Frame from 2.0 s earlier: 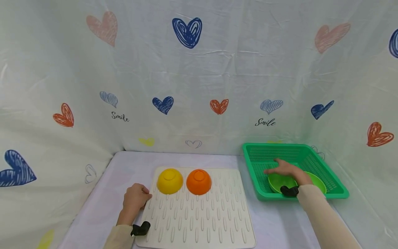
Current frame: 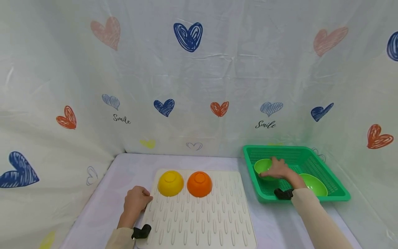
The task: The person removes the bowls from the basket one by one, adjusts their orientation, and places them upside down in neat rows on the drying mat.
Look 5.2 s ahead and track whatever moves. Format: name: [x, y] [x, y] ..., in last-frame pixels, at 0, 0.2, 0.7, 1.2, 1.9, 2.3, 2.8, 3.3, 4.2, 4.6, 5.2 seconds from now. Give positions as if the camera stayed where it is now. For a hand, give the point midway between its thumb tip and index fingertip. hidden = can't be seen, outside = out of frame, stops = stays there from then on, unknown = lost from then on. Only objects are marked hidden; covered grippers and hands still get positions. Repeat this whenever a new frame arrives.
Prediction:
light green plastic bowl: [266, 168] [264, 165] [263, 162] [253, 165] [238, 175] [227, 185] [217, 196] [212, 200] [209, 202] stops
left hand: [146, 201] [147, 201] [147, 201] [147, 201] [147, 200] [147, 200] [147, 200] [163, 192] [200, 201] stops
right hand: [267, 168] [266, 165] [264, 163] [254, 165] [237, 175] [226, 186] [215, 197] [210, 202] stops

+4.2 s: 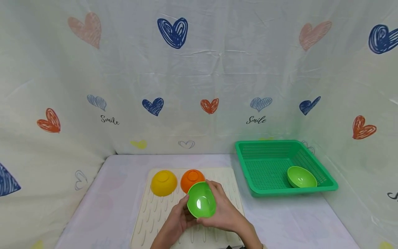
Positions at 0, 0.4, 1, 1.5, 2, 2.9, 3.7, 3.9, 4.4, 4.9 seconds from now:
light green plastic bowl: [201, 201] [201, 201] [202, 201] [208, 202] [205, 192] [215, 196] [223, 185] [222, 183] stops
left hand: [193, 199] [193, 200] [194, 201] [197, 201] [202, 196] [211, 205] [213, 187] [213, 184] stops
right hand: [198, 202] [198, 202] [200, 200] [209, 189] [216, 183] [215, 195] [223, 185] [224, 182] stops

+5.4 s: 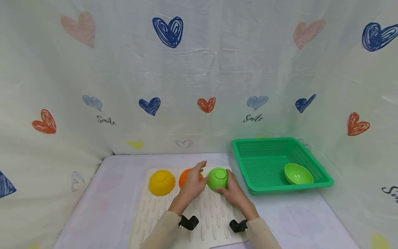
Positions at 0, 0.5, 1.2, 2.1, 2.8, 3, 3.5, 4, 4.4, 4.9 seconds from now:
left hand: [206, 171] [172, 168] [131, 182] [137, 197] stops
right hand: [220, 180] [221, 180] [220, 180] [221, 180] [220, 179] [217, 174] [222, 153] [242, 140] [261, 140] [282, 150]

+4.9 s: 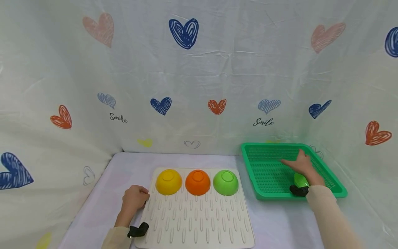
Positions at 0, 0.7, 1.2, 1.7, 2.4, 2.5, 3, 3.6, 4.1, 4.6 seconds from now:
light green plastic bowl: [305, 181] [305, 181] [295, 177] [286, 172] [275, 167] [274, 166] [274, 159] [270, 161] [249, 175] [216, 194]
right hand: [293, 155] [293, 170] unknown

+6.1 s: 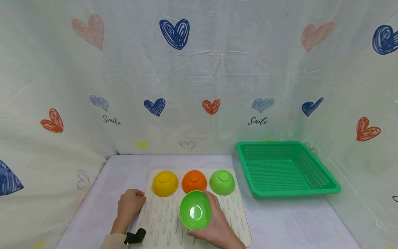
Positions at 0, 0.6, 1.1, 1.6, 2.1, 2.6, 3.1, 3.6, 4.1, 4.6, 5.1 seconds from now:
light green plastic bowl: [195, 210] [195, 210] [196, 209] [196, 209] [195, 210] [184, 202] [185, 202] [190, 206] [185, 209] [175, 215] [162, 218]
left hand: [140, 200] [150, 197] [178, 202] [188, 206] [184, 207] [182, 206] [181, 213] [185, 218] [179, 216] [168, 219] [157, 222]
right hand: [192, 212] [191, 212] [192, 211] [192, 211] [193, 208] [200, 198] [195, 202] [190, 209] [186, 211] [175, 217] [162, 224]

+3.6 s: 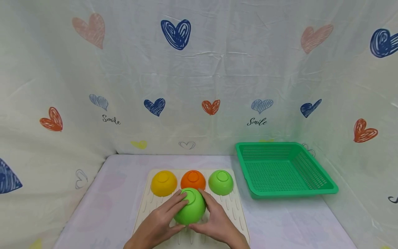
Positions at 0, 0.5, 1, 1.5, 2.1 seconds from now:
light green plastic bowl: [189, 206] [184, 209] [174, 215] [161, 218] [156, 218]
left hand: [184, 218] [178, 215] [167, 219] [156, 222] [151, 222]
right hand: [189, 209] [185, 211] [174, 217] [161, 223] [157, 223]

